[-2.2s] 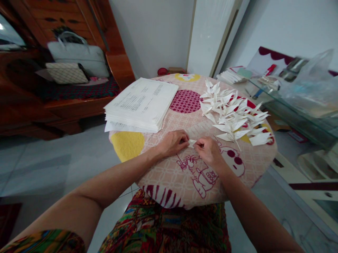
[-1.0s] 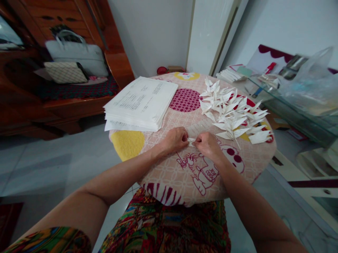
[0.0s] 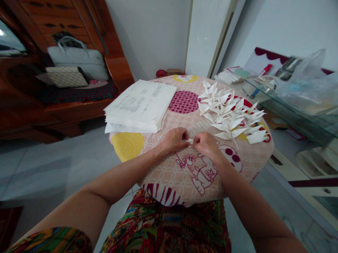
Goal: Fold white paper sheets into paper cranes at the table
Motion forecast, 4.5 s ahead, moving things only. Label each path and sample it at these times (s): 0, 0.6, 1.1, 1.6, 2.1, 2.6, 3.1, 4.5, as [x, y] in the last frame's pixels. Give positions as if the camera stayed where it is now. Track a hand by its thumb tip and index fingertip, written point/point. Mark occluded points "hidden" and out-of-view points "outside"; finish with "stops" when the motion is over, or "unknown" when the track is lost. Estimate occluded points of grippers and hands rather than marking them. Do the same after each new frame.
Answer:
partly folded white paper crane: [191, 142] [193, 144] [189, 143] [187, 143] [192, 140] [188, 117] stops
left hand: [187, 143]/[186, 140] [187, 143]/[186, 141] [185, 144]/[185, 141] [183, 140]/[189, 138] [189, 138]/[188, 139] [182, 97]/[182, 103] [189, 117]/[181, 121] [188, 118]/[185, 122]
right hand: [193, 145]/[193, 145] [202, 145]/[198, 145] [193, 146]/[192, 146] [193, 146]/[193, 146] [193, 142]/[194, 141] [186, 122]/[188, 124] stops

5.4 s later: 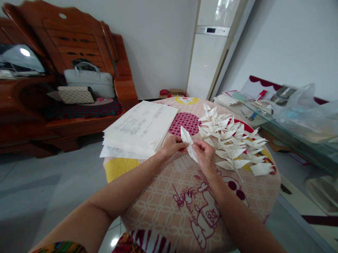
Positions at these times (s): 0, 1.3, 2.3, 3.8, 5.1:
left hand: [190, 145]/[188, 146] [191, 145]/[188, 147] [191, 146]/[188, 148] [194, 142]/[187, 139] [190, 145]/[187, 148]

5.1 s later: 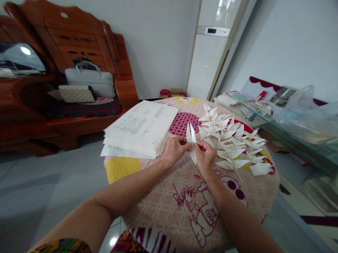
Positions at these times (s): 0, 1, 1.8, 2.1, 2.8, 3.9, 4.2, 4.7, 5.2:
left hand: [190, 145]/[187, 148] [193, 142]/[190, 147] [193, 144]/[189, 145] [194, 145]/[190, 143] [192, 142]/[187, 141] [195, 145]/[189, 140] [193, 146]/[190, 140] [195, 146]/[187, 150] [193, 148]/[189, 150]
right hand: [195, 144]/[194, 145] [195, 144]/[191, 146] [195, 145]/[194, 144] [195, 144]/[194, 144] [193, 146]/[192, 147] [192, 146]/[193, 147] [192, 147]/[192, 147] [193, 146]/[193, 148] [192, 147]/[191, 152]

